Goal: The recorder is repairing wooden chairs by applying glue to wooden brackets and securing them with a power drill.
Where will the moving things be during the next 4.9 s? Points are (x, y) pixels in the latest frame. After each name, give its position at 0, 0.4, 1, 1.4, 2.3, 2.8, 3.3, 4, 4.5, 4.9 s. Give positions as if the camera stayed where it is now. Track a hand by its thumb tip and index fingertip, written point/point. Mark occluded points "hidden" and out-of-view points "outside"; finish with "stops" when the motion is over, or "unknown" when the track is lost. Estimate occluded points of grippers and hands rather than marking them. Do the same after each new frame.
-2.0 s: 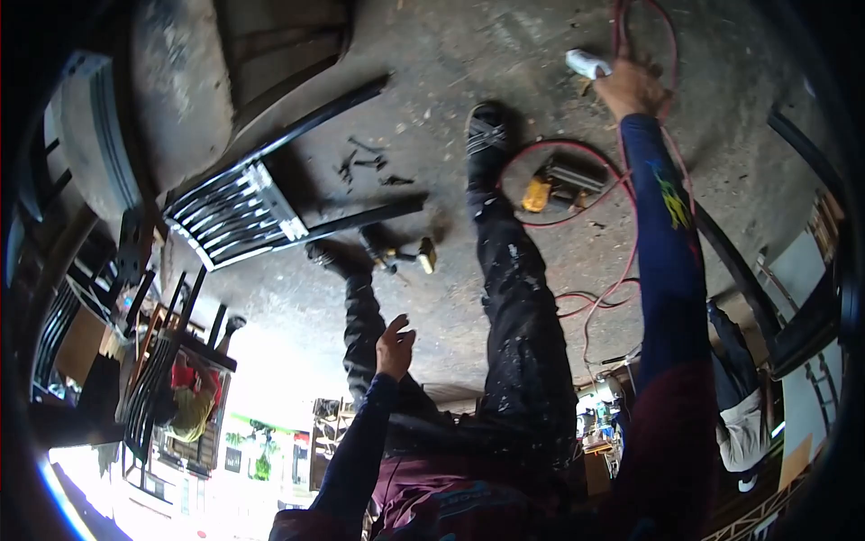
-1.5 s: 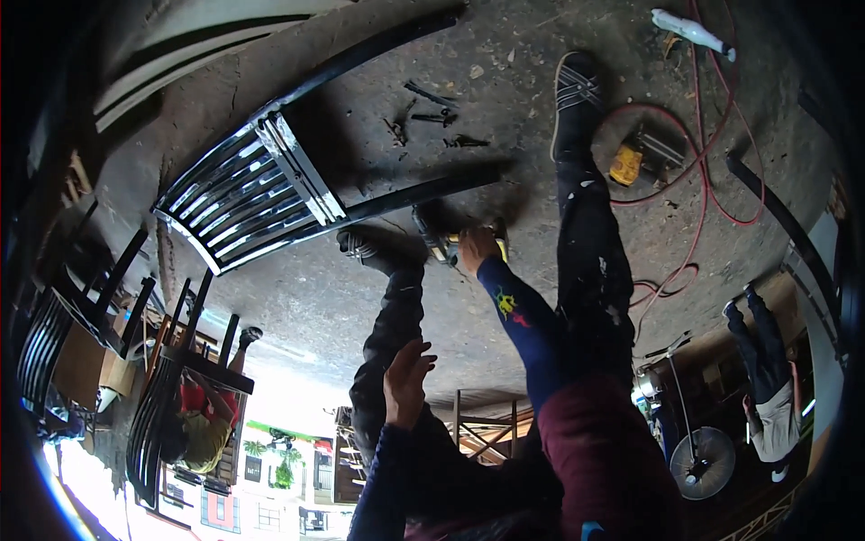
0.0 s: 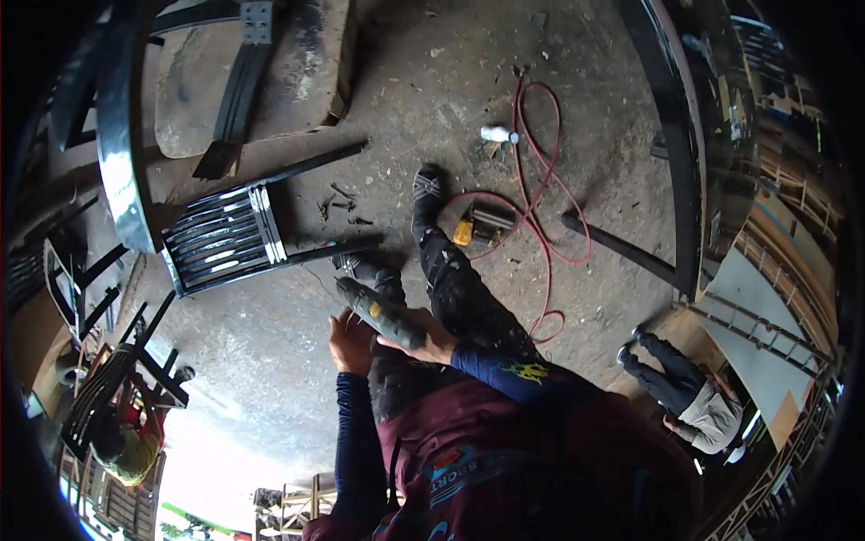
gray and yellow cordless drill: (384, 314) (393, 291) (356, 186) (248, 140) (293, 84) (319, 66) (312, 76) (274, 76) (250, 86) (243, 83)
black wooden corner bracket with holes: (215, 160) hidden hidden hidden (261, 139) stops
left hand: (330, 316)/(354, 302) (312, 359)/(317, 351) (308, 266)/(312, 253) (216, 199)/(210, 195) (290, 135)/(273, 138) stops
right hand: (388, 335)/(379, 323) (390, 315)/(401, 302) (359, 218)/(382, 225) (266, 169)/(268, 155) (388, 96)/(344, 84) (390, 42)/(383, 44) (356, 72)/(365, 73) (323, 92)/(332, 85) (298, 99)/(313, 88) (287, 91)/(315, 80)

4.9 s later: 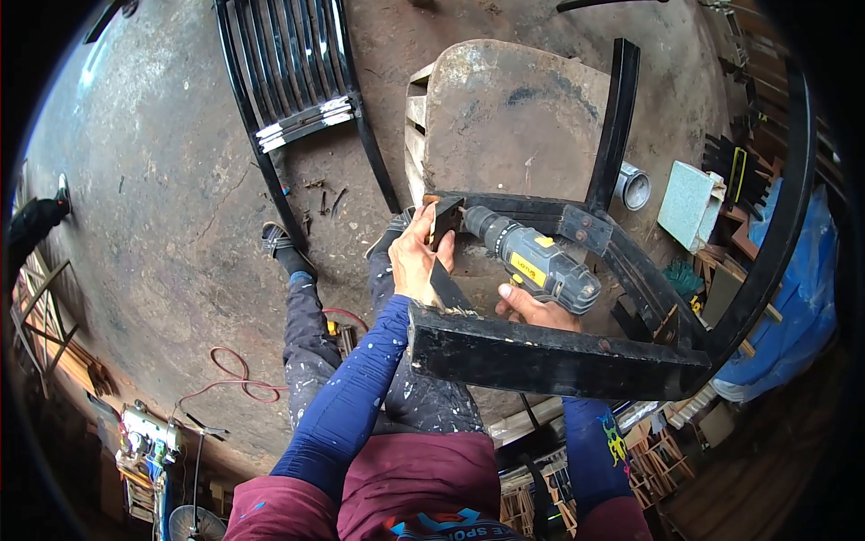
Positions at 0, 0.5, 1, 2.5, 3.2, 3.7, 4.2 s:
gray and yellow cordless drill: (534, 260) (527, 273) (518, 276) (512, 287) (514, 297) (509, 297) (513, 273)
black wooden corner bracket with holes: (445, 218) (446, 219) (443, 221) (444, 223) (446, 231) (441, 233) (394, 238)
left hand: (446, 235)/(439, 206) (445, 237)/(434, 214) (439, 252)/(435, 221) (438, 251)/(445, 220) (441, 265)/(445, 218) (433, 266)/(436, 222) (389, 265)/(394, 237)
right hand: (504, 282)/(507, 299) (497, 302)/(503, 299) (489, 300)/(500, 292) (505, 323)/(508, 314) (498, 342)/(508, 320) (508, 330)/(523, 302) (513, 318)/(537, 282)

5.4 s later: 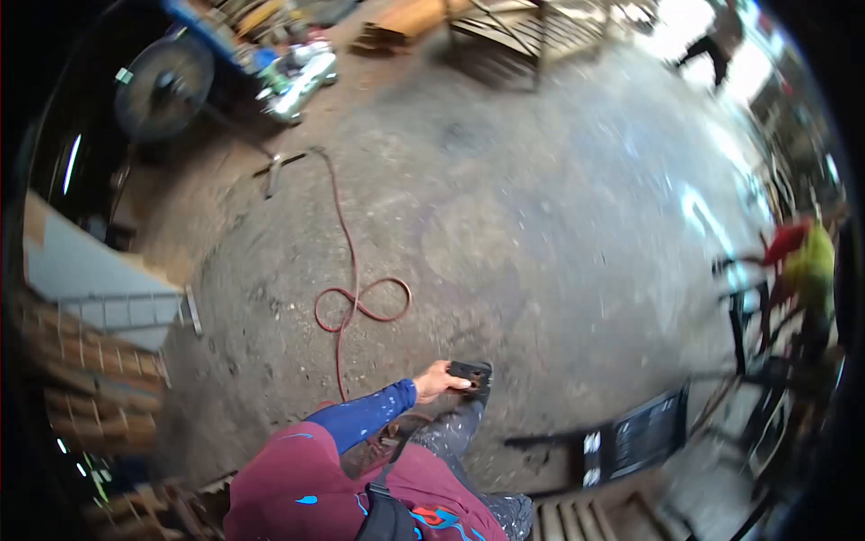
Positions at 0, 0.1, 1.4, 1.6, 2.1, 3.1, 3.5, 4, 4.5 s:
black wooden corner bracket with holes: (468, 375) (428, 354) (325, 458) (353, 518) outside outside (364, 508) (334, 469) (329, 476)
left hand: (470, 384)/(476, 370) (428, 363)/(432, 352) (335, 453)/(321, 453) (358, 515)/(344, 514) outside outside (351, 508)/(360, 503) (325, 474)/(329, 462) (321, 483)/(319, 469)
right hand: (552, 533)/(569, 529) (558, 508)/(573, 500) (335, 397)/(324, 393) (349, 496)/(320, 494) outside outside (345, 498)/(348, 494) (316, 454)/(320, 457) (313, 464)/(319, 466)

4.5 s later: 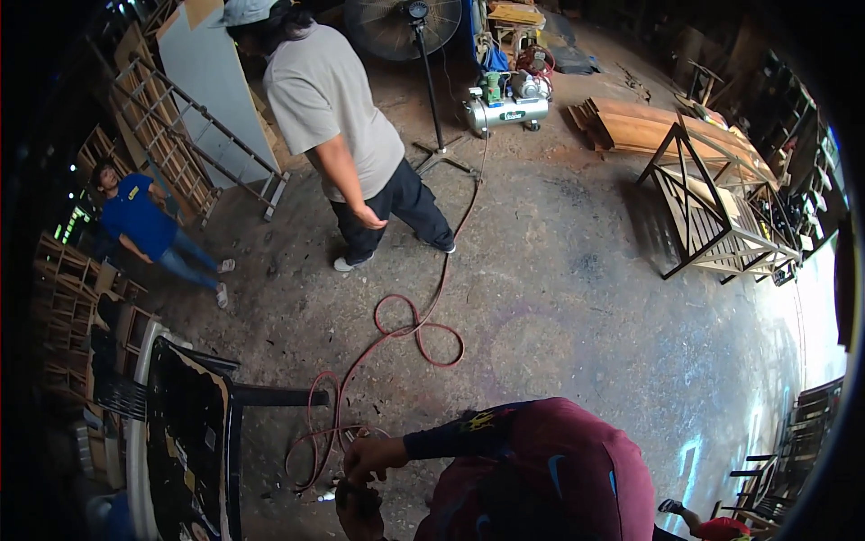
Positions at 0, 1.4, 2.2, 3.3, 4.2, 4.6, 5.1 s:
black wooden corner bracket with holes: (355, 492) (305, 477) outside outside outside outside outside
left hand: (346, 492)/(346, 478) (298, 480)/(290, 475) outside outside outside outside outside
right hand: (354, 480)/(353, 481) (310, 462)/(297, 455) outside outside outside outside (353, 465)/(350, 470)

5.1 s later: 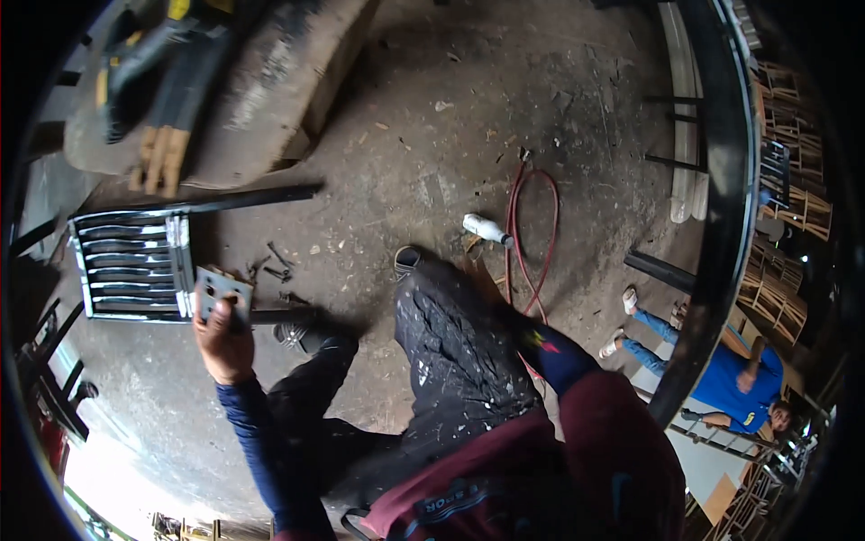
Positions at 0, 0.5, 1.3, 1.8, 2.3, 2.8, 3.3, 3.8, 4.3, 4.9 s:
white glue bottle: (485, 229) (481, 137) (34, 306) (50, 273) (75, 363) (87, 264) (35, 359) (80, 296) (87, 73) (104, 55)
black wooden corner bracket with holes: (223, 296) (167, 326) (143, 362) (144, 407) (145, 418) (160, 418) (137, 424) (123, 416) (126, 433) (122, 390)
left hand: (216, 307)/(208, 275) (158, 327)/(155, 314) (137, 378)/(131, 357) (137, 422)/(128, 402) (142, 436)/(131, 417) (132, 437)/(126, 426) (125, 441)/(115, 429) (122, 435)/(113, 419) (135, 436)/(120, 429) (121, 406)/(109, 386)
right hand: (462, 271)/(463, 258) (485, 127)/(486, 101) unknown

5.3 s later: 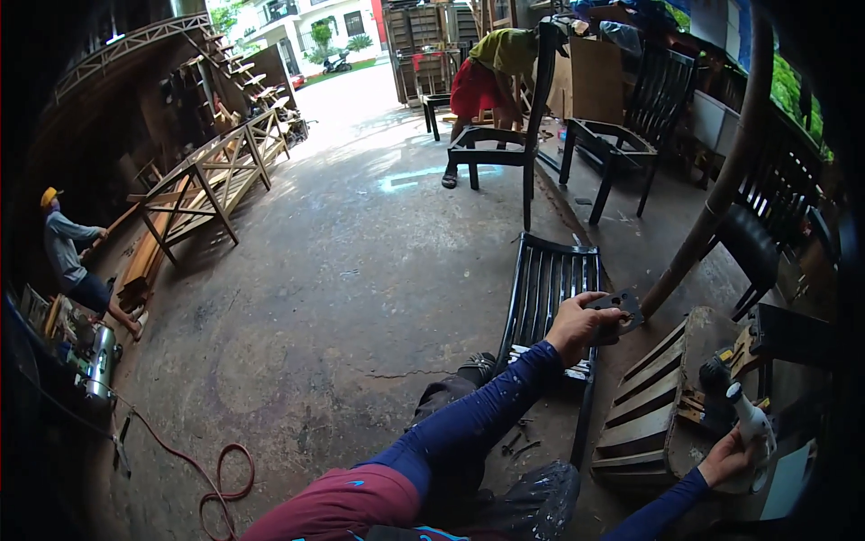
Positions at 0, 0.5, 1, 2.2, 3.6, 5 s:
white glue bottle: (753, 423) (734, 437) (716, 446) (716, 435) (718, 438) (761, 424)
black wooden corner bracket with holes: (614, 316) (588, 308) (568, 307) (563, 295) (579, 303) (597, 301)
left hand: (615, 310)/(608, 295) (590, 303)/(582, 289) (572, 299)/(562, 286) (569, 291)/(561, 276) (586, 297)/(580, 286) (594, 296)/(594, 287)
right hand: (760, 437)/(765, 417) (744, 452)/(746, 427) (730, 457)/(734, 453) (731, 447)/(720, 430) (728, 453)/(723, 433) (767, 425)/(775, 413)

